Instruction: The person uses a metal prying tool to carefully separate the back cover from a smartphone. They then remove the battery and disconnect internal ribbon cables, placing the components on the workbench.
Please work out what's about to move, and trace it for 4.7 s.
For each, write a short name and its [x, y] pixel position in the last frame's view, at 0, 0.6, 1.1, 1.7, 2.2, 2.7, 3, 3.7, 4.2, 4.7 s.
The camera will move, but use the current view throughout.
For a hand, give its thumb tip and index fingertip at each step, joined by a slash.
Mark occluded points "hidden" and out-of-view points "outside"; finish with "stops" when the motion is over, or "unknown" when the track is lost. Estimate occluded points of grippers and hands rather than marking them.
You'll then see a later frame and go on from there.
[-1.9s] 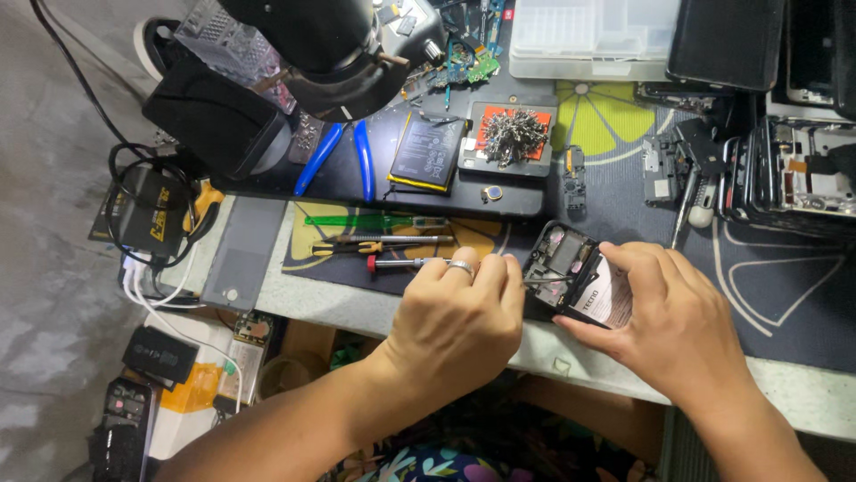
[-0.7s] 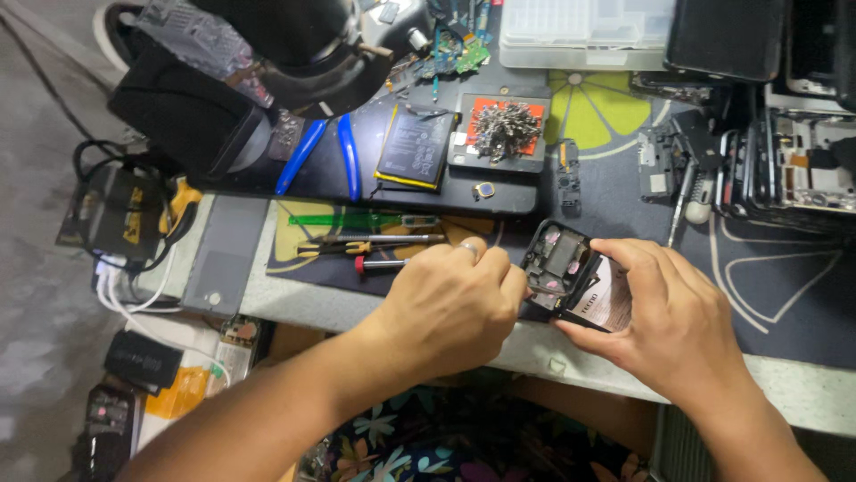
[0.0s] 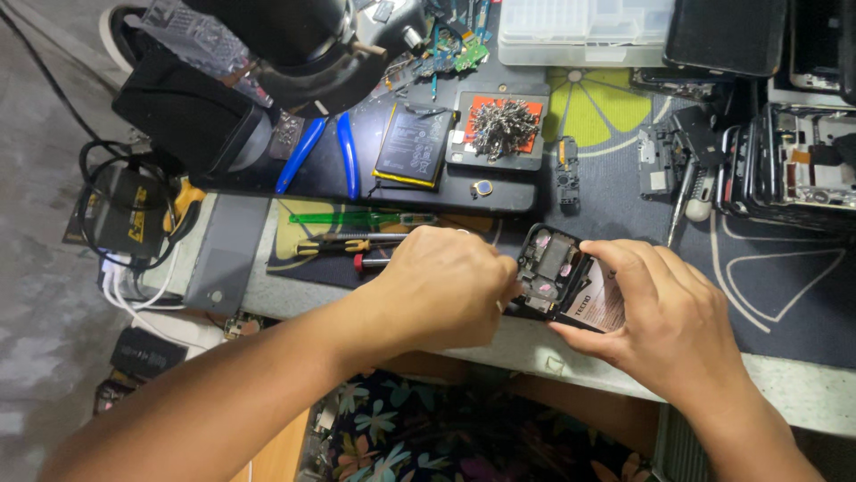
black smartphone frame: [567, 277] [581, 238] [584, 245] [585, 238] [581, 235] [585, 230] [589, 228] [585, 239] [580, 245] [595, 238]
Tecno phone battery: [597, 297] [611, 264] [615, 270] [615, 265] [613, 265] [613, 262] [619, 261] [614, 274] [612, 276] [630, 273]
metal prying tool: [520, 301] hidden hidden hidden [542, 282] [542, 282] [542, 282] [536, 278] [535, 282] [549, 283]
left hand: [506, 299]/[487, 293] [503, 256]/[494, 261] [531, 252]/[492, 253] [493, 245]/[482, 245] [496, 294]/[480, 297] [529, 298]/[505, 307] [526, 293]/[488, 291] [509, 280]/[492, 276] [521, 278]/[480, 281] [540, 272]/[497, 278]
right hand: [561, 323]/[596, 244] [555, 293]/[626, 207] [552, 295]/[625, 209] [551, 292]/[627, 211] [557, 289]/[629, 211] [555, 279]/[637, 210] [561, 279]/[641, 209] [549, 289]/[641, 218] [548, 293]/[632, 222] [555, 287]/[652, 221]

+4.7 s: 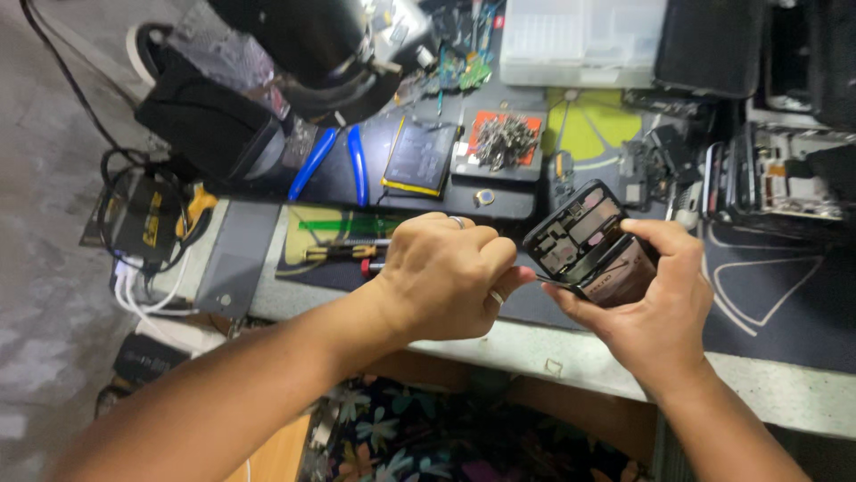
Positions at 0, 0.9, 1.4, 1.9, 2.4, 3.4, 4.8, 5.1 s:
black smartphone frame: [586, 242] [610, 229] [605, 231] [595, 237] [601, 234] [608, 236] [703, 230] [695, 228]
Tecno phone battery: [618, 274] [631, 265] [628, 269] [621, 272] [626, 273] [643, 280] [673, 277] [672, 273]
metal prying tool: [543, 280] [560, 255] [558, 265] hidden hidden hidden [641, 238] [626, 234]
left hand: [535, 269]/[495, 275] [541, 263]/[499, 275] [543, 267]/[511, 269] [529, 274]/[511, 274] [558, 263]/[528, 273] [563, 268]/[528, 276] [621, 230]/[605, 205] [605, 232]/[560, 238]
right hand: [550, 289]/[637, 226] [557, 273]/[669, 222] [553, 276]/[663, 225] [551, 275]/[651, 226] [565, 279]/[644, 224] [571, 282]/[655, 227] [620, 269]/[699, 259] [615, 264]/[697, 254]

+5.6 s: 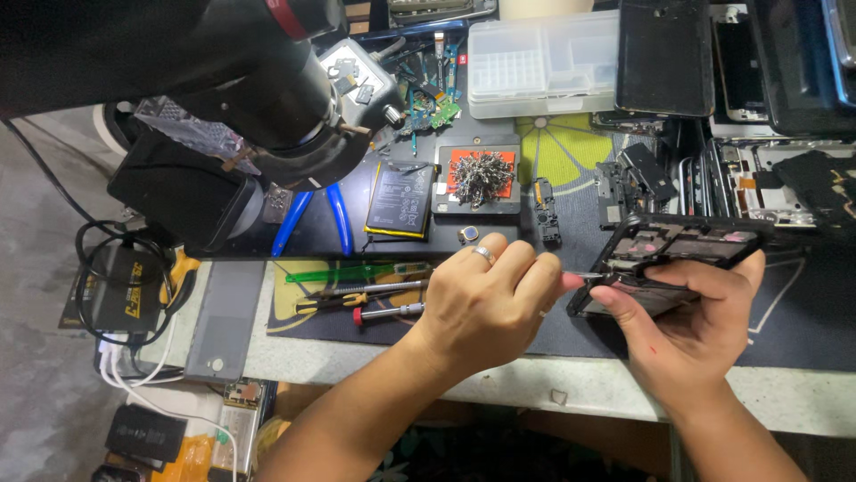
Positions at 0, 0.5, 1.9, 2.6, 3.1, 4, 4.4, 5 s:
black smartphone frame: [662, 253] [664, 259] [667, 284] [678, 316] [681, 336] [671, 330] [670, 331] [670, 315]
Tecno phone battery: [649, 297] [653, 298] [643, 327] [656, 356] [637, 360] [628, 362] [628, 366] [628, 358]
metal prying tool: [587, 274] [572, 278] [582, 309] [590, 326] [541, 328] [565, 341] [579, 340] [578, 326]
left hand: [575, 274]/[542, 279] [558, 272]/[523, 268] [564, 301]/[523, 304] [576, 320]/[533, 298] [532, 326]/[496, 315] [560, 347]/[528, 329] [564, 328]/[526, 331] [566, 324]/[530, 309]
right hand: [592, 293]/[667, 272] [598, 297]/[665, 281] [575, 318]/[647, 301] [629, 337]/[650, 332] [658, 352]/[657, 326] [655, 356]/[657, 327] [639, 360]/[648, 334] [628, 359]/[662, 328]

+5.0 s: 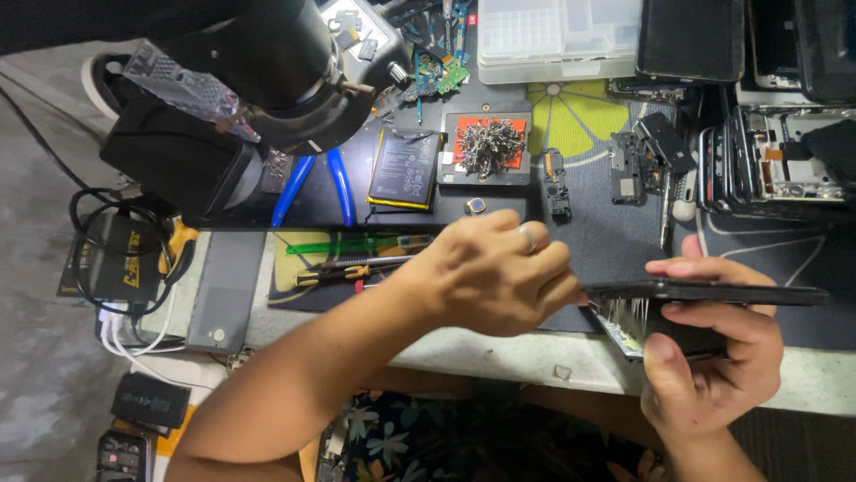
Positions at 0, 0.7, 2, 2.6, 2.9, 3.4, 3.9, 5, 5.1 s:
black smartphone frame: [695, 293] [686, 300] [692, 317] [687, 306] [686, 308] [693, 313] [692, 322] [740, 219] [670, 245]
Tecno phone battery: [647, 339] [659, 343] [661, 359] [655, 349] [652, 350] [656, 357] [657, 352] [524, 372] [516, 352]
metal prying tool: [593, 305] [558, 312] [572, 325] [574, 305] [581, 303] [581, 380] [606, 417] [460, 454] [458, 444]
black ribbon cable with orange ends: hidden hidden hidden hidden hidden hidden hidden [747, 237] [695, 259]
left hand: [580, 302]/[542, 287] [542, 316]/[507, 314] [558, 328]/[521, 336] [573, 310]/[543, 309] [571, 313]/[535, 327] [591, 394]/[575, 349] [586, 355]/[614, 332] [480, 387]/[492, 376] [465, 383]/[476, 364]
right hand: [649, 339]/[685, 307] [637, 338]/[677, 311] [641, 354]/[688, 322] [634, 345]/[676, 317] [630, 353]/[670, 325] [636, 353]/[683, 324] [740, 330]/[744, 322] [775, 235]/[771, 205] [709, 241]/[707, 226]

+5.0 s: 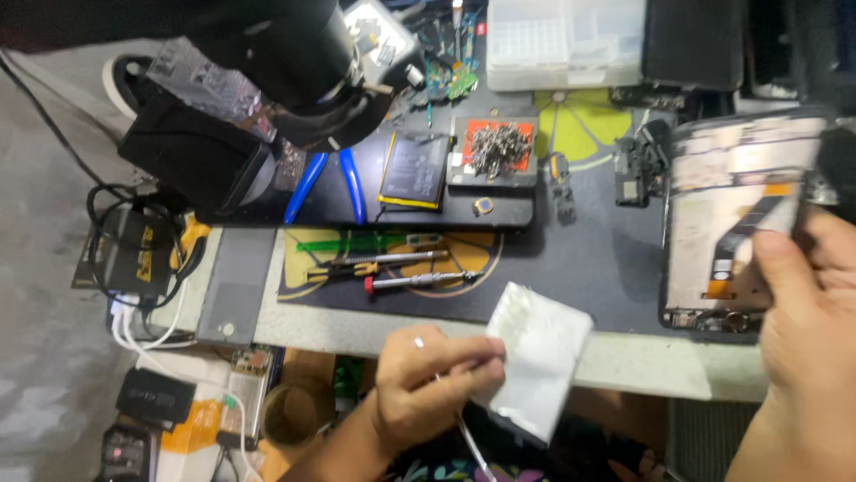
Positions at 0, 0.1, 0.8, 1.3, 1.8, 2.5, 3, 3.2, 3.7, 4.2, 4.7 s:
black smartphone frame: [733, 221] [668, 246] [606, 315] stops
Tecno phone battery: [532, 361] [524, 343] [610, 204] [601, 224] [605, 228] [602, 240] [604, 198] [608, 202] [605, 205] [589, 234] [630, 214]
metal prying tool: [471, 439] [469, 430] [508, 308] [534, 229] [527, 202] [536, 207] [530, 193] [540, 203] [537, 196] [533, 201] [552, 246]
black ribbon cable with orange ends: [740, 237] [692, 258] [610, 304] stops
left hand: [489, 377]/[502, 364] [475, 373]/[487, 352] [550, 228]/[571, 205] [577, 208]/[565, 202] [572, 193]/[571, 215] [589, 196]/[581, 212] [580, 203]/[569, 217] [586, 213]/[554, 230] [579, 197]/[560, 228] [564, 199]/[546, 208] [586, 232]/[582, 217]
right hand: [765, 237]/[761, 209] [704, 242]/[702, 229] [664, 224]/[661, 153] [601, 231]/[595, 203] [617, 229]/[598, 209] [625, 218]/[617, 202] [631, 217]/[622, 196] [625, 212]/[615, 191] [621, 214]/[610, 193] [599, 246]/[585, 219] [646, 215]/[637, 186]

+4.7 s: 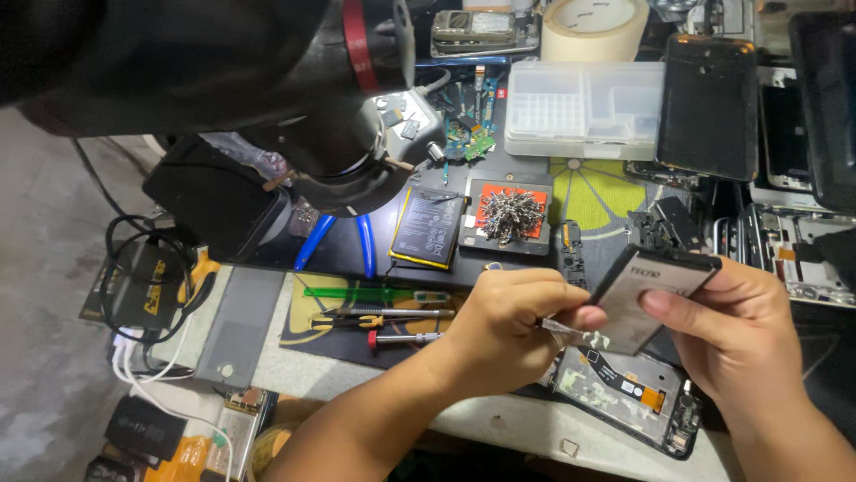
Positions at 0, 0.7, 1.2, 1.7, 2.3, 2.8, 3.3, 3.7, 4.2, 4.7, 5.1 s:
black smartphone frame: [613, 387] [613, 387] [613, 387] [613, 387] [582, 386] [655, 311] [629, 315] [614, 325] [620, 333] [619, 330] [635, 292]
Tecno phone battery: [643, 299] [566, 294] [429, 228] [431, 224] stops
metal prying tool: [564, 329] [542, 381] [441, 282] [447, 266] [448, 277] [576, 354] [607, 356] [646, 352] [640, 327] [636, 318] [628, 396]
black ribbon cable with orange ends: [614, 378] [614, 378] [614, 378] [614, 378] [593, 367] [663, 317] [633, 316] [609, 330] [615, 341] [611, 337] [646, 337]
left hand: [600, 320]/[596, 304] [554, 373]/[507, 311] [455, 276]/[409, 253] [460, 269]/[415, 249] [470, 282]/[405, 254] [603, 300]/[578, 299] [608, 309]/[613, 289] [615, 293]/[643, 255] [609, 295]/[624, 276] [614, 284]/[612, 271] [616, 318]/[644, 307]
right hand: [658, 299]/[651, 269] [624, 301]/[597, 304] [614, 308]/[601, 292] [577, 361]/[596, 326] [565, 413]/[575, 313] [667, 259]/[649, 240] [722, 246]/[631, 257] [699, 266]/[616, 270] [632, 310]/[606, 259] [638, 287]/[609, 255] [671, 255]/[638, 231]

